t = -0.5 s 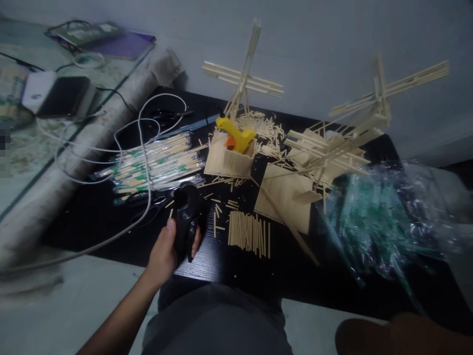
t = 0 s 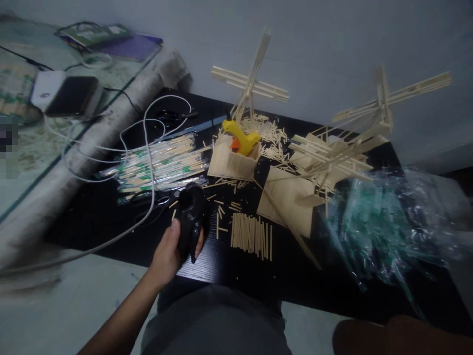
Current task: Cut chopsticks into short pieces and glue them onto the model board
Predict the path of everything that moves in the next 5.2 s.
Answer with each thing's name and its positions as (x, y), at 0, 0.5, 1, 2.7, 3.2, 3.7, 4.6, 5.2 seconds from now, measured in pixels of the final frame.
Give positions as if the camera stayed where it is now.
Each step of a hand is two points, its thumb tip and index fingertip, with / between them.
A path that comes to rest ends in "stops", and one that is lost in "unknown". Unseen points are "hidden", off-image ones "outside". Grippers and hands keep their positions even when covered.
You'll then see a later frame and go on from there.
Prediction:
black cutting pliers: (191, 220) (189, 221) (186, 221) (184, 222) (180, 221) (193, 221) (230, 235) (229, 237)
wooden chopstick: hidden hidden hidden (213, 197) (234, 167) (266, 218) (263, 231) (262, 236)
left hand: (175, 215)/(199, 247) (172, 217)/(198, 248) (168, 218)/(196, 250) (168, 217)/(196, 245) (164, 214)/(193, 239) (180, 214)/(200, 243) (226, 247)/(217, 243) (224, 247)/(216, 244)

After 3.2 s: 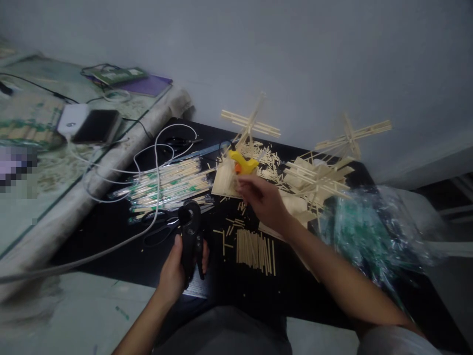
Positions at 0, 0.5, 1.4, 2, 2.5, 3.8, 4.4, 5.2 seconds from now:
black cutting pliers: (191, 238) (203, 238) (238, 249) (236, 252) (238, 253) (235, 254) (235, 250) (228, 247)
wooden chopstick: (240, 187) (269, 233) (267, 245) (267, 249) (268, 251) (266, 253) (258, 254) (285, 305)
left hand: (178, 231)/(201, 256) (194, 231)/(209, 260) (236, 261)/(225, 259) (234, 261)/(224, 260) (236, 262)/(224, 260) (234, 262)/(225, 259) (232, 253)/(213, 271) (239, 259)/(219, 275)
right hand: (237, 187)/(232, 183) (254, 247)/(252, 231) (263, 252)/(258, 254) (260, 251)/(254, 253) (258, 253)/(252, 255) (266, 252)/(263, 280) (255, 252)/(249, 272) (273, 242)/(263, 239)

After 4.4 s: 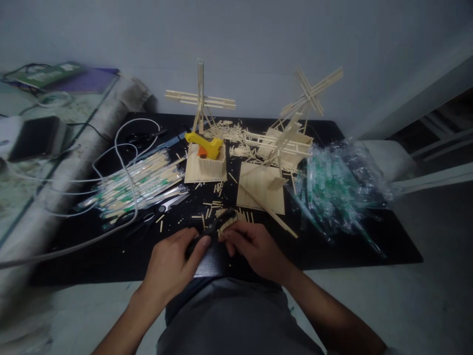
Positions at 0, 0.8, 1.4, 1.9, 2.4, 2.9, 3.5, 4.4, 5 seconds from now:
black cutting pliers: (213, 230) (203, 229) (154, 212) (105, 207) (97, 204) (100, 195) (154, 203) (167, 210) (207, 227)
flat wooden measuring stick: (271, 214) (271, 214) (263, 204) (261, 201) (247, 215) (240, 227) (238, 217) stops
wooden chopstick: (231, 228) (257, 265) (208, 218) (191, 212) (187, 211) (189, 218) (211, 204) (214, 200) (209, 198)
left hand: (208, 233)/(196, 253) (212, 237)/(200, 256) (188, 219)/(183, 219) (157, 206)/(144, 227) (149, 205)/(133, 224) (148, 202)/(139, 215) (175, 210)/(161, 220) (180, 217)/(172, 226) (208, 235)/(212, 214)
right hand: (221, 227)/(224, 246) (238, 214)/(234, 213) (264, 202)/(264, 210) (264, 206)/(256, 204) (254, 216)/(246, 221) (246, 226)/(238, 232) (243, 222)/(243, 233) (243, 219)/(245, 236) (239, 220)/(242, 239)

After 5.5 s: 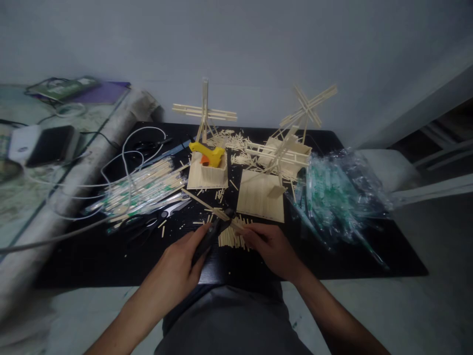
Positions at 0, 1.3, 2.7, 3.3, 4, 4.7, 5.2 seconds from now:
black cutting pliers: (211, 235) (210, 234) (213, 238) (213, 249) (183, 219) (169, 213) (207, 228)
flat wooden measuring stick: (238, 225) (237, 225) (270, 213) stops
wooden chopstick: (208, 206) (208, 206) hidden hidden hidden (202, 247) hidden
short cut chopstick piece: hidden hidden (242, 251) (246, 264) (240, 268) (240, 248) (239, 252)
left hand: (206, 247)/(215, 222) (200, 246)/(212, 226) (210, 240)/(199, 251) (215, 249)/(199, 264) (202, 226)/(192, 240) (193, 225)/(187, 231) (185, 238)/(188, 224)
right hand: (239, 227)/(248, 248) (236, 229)/(242, 248) (238, 234)/(234, 215) (231, 260)/(220, 237) (226, 273)/(217, 251) (230, 249)/(237, 230) (227, 240)/(238, 222)

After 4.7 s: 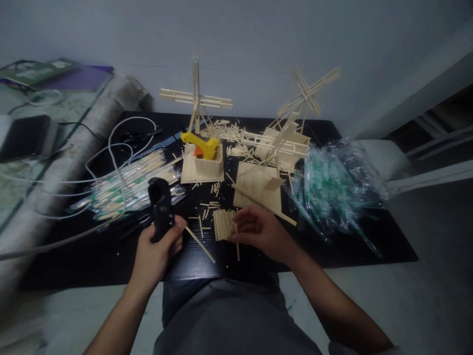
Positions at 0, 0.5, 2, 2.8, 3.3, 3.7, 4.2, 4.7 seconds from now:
black cutting pliers: (162, 209) (203, 224) (209, 223) (170, 210) (153, 207) (104, 205) (119, 209) (131, 206)
flat wooden measuring stick: (266, 205) (266, 205) (266, 205) (255, 201) (248, 205) (227, 225) (227, 227) (226, 230)
wooden chopstick: (198, 243) hidden hidden (201, 243) (199, 236) (179, 216) (189, 219) (192, 222)
left hand: (188, 221)/(182, 227) (179, 235)/(183, 220) (190, 236)/(190, 231) (193, 219)/(187, 229) (185, 220)/(184, 219) (156, 210)/(157, 211) (161, 209)/(162, 213) (166, 208)/(165, 214)
right hand: (227, 245)/(234, 224) (223, 237)/(235, 217) (224, 230)/(244, 215) (255, 206)/(252, 199) (254, 213)/(246, 208) (234, 233)/(230, 231) (233, 238)/(234, 233) (233, 237)/(229, 234)

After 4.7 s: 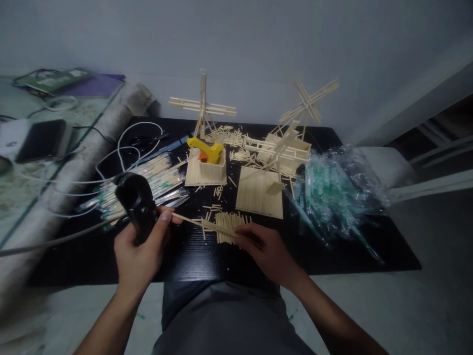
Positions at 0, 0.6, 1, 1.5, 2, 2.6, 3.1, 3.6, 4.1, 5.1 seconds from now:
black cutting pliers: (139, 206) (158, 205) (148, 203) (158, 209) (184, 219) (201, 230) (183, 216) (189, 221) (185, 223) (201, 231)
flat wooden measuring stick: (228, 232) (228, 233) (230, 227) (231, 224) (231, 225) (232, 228) (224, 236) (222, 238) (233, 217) (228, 222)
wooden chopstick: (196, 223) (205, 224) (214, 218) (217, 215) (223, 219) (229, 225) (219, 232) (219, 236) (231, 217) (224, 220)
left hand: (171, 208)/(170, 214) (184, 211)/(182, 223) (172, 210)/(168, 213) (180, 221)/(175, 228) (189, 229)/(184, 236) (197, 238)/(197, 241) (209, 221)/(205, 227) (202, 228)/(209, 227) (193, 231)/(192, 222) (202, 238)/(209, 221)
right hand: (235, 239)/(231, 236) (233, 240)/(231, 239) (236, 235)/(234, 234) (235, 234)/(235, 234) (235, 234)/(236, 235) (235, 233)/(238, 238) (226, 241)/(229, 245) (226, 245)/(230, 249) (236, 227)/(237, 225) (234, 228)/(224, 221)

